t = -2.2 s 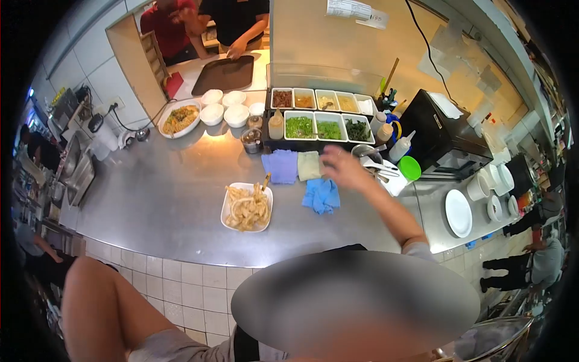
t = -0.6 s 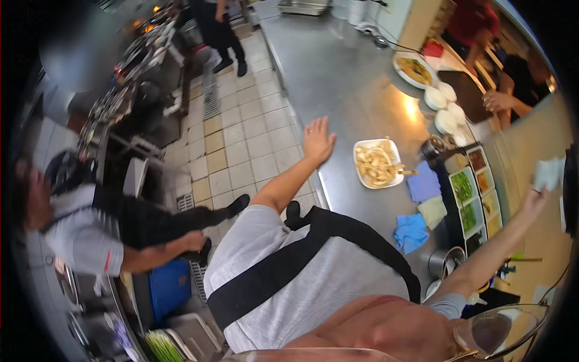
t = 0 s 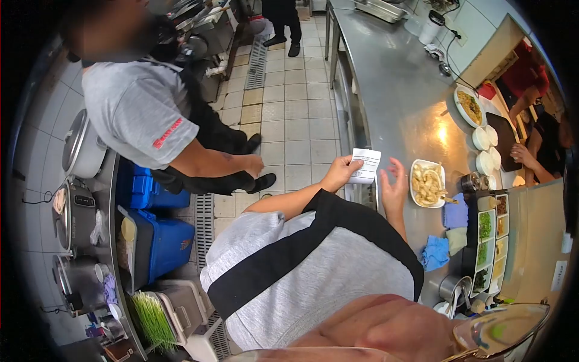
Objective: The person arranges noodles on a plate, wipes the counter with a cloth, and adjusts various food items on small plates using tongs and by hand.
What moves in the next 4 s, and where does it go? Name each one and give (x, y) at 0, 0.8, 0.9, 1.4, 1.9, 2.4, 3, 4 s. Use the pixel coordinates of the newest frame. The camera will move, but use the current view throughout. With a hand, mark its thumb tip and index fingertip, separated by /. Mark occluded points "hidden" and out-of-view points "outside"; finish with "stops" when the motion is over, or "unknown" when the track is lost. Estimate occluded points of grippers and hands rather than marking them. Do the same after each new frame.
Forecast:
white paper order ticket: (365, 167) (336, 147) (344, 150) (375, 158) (375, 185) (404, 190) (545, 251) hidden
left hand: (362, 161)/(367, 163) (350, 166)/(355, 164) (351, 158)/(353, 159) (365, 156)/(366, 157) (368, 179)/(371, 177) (382, 187)/(386, 182) (404, 163)/(409, 152) (408, 164)/(414, 154)
right hand: (382, 172)/(388, 162) (362, 164)/(367, 152) (370, 163)/(378, 150) (390, 178)/(391, 175) (382, 183)/(383, 181) (394, 190)/(397, 190) (535, 249)/(537, 240) unknown

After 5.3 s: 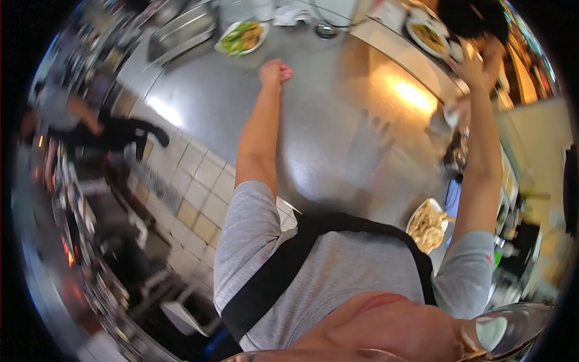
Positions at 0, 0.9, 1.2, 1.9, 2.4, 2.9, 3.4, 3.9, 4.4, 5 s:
square white plate of green pepper stir-fry: (242, 38) (248, 39) (302, 68) (381, 200) (381, 203) (378, 205) (378, 210) stops
small metal tongs: hidden hidden hidden (489, 253) (415, 197) (395, 182) (376, 195) (386, 181) (389, 173) (394, 186)
left hand: (278, 61)/(280, 64) (255, 41)/(266, 45) (290, 79)/(299, 86) (349, 191)/(346, 188) (348, 195)/(346, 183) (346, 194)/(346, 182) (339, 196)/(344, 185) stops
right hand: (446, 56)/(459, 36) (496, 242)/(498, 239) (496, 259)/(497, 256) (500, 246)/(501, 244) (438, 206)/(431, 194) (417, 182)/(407, 173) (389, 197)/(385, 192) (400, 187)/(399, 181) (407, 179)/(404, 170) (406, 188)/(402, 178)

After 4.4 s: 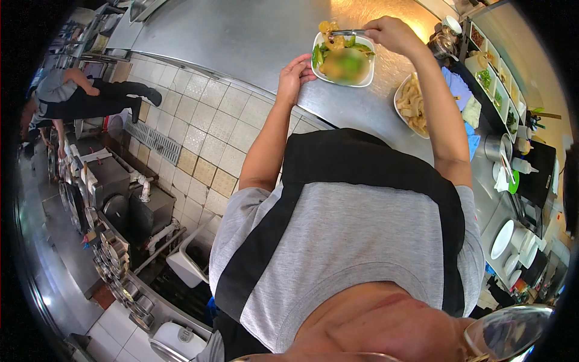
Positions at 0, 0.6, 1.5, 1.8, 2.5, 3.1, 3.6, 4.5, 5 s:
small metal tongs: (349, 33) (353, 36) (352, 34) (369, 35) (369, 35) (369, 34) (376, 26) (360, 38) (366, 57)
right hand: (370, 34)/(367, 31) (367, 34)/(361, 28) (369, 35)/(364, 29) (387, 41)/(380, 34) (340, 42)/(327, 38) (386, 45)/(382, 35) (394, 31)/(390, 24) (377, 39)/(374, 35) (382, 60)/(378, 54)

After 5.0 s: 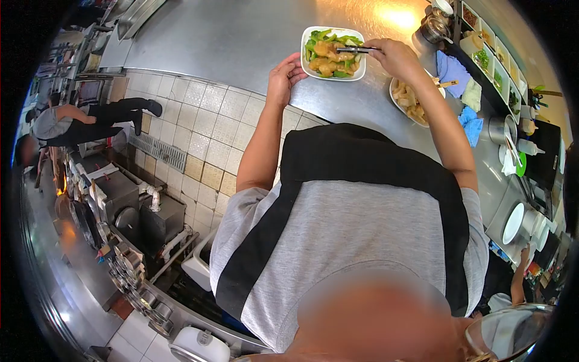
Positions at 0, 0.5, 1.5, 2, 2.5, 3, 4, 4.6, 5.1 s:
small metal tongs: (356, 50) (357, 52) (345, 61) (328, 26) (353, 25) (385, 45) (367, 35) (315, 17) (326, 35)
right hand: (372, 51)/(367, 45) (375, 56)/(370, 47) (369, 70)/(356, 57) (347, 28)/(342, 21) (368, 25)/(362, 21) (403, 48)/(395, 37) (389, 43)/(384, 34) (334, 17)/(332, 14) (343, 36)/(342, 34)

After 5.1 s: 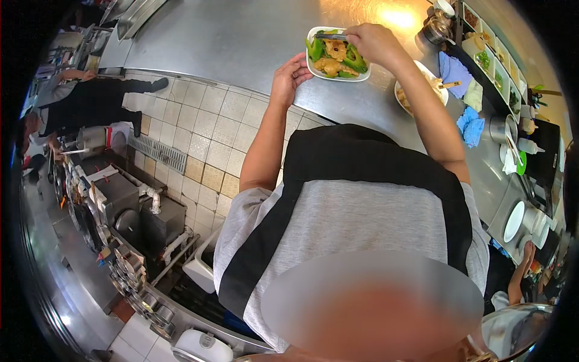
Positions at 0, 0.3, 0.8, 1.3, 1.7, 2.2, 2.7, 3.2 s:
square white plate of green pepper stir-fry: (338, 54) (340, 55) (340, 53) (341, 52) (346, 54) (365, 67) (362, 69) (361, 72)
small metal tongs: (333, 35) (374, 29) (510, 135) (510, 134) (510, 134) hidden hidden hidden
square white plate of pale fried strips: (420, 90) (420, 90) (420, 90) (422, 94) (453, 116) (468, 122) stops
bright blue cloth: (470, 127) (470, 127) (470, 127) (470, 127) (470, 127) (481, 149) (482, 157) (403, 95)
left hand: (297, 63)/(305, 55) (301, 62)/(303, 55) (315, 69)/(308, 59) (316, 69)/(311, 57) (312, 58)/(313, 47) (328, 47)/(338, 41) (345, 34)/(348, 36) (345, 38)/(348, 40)
right hand: (350, 36)/(348, 35) (399, 43)/(397, 40) (518, 141)/(520, 141) (446, 104)/(442, 99) (470, 132)/(468, 129) (487, 152)/(487, 151) (504, 157)/(504, 152) (398, 57)/(398, 56)

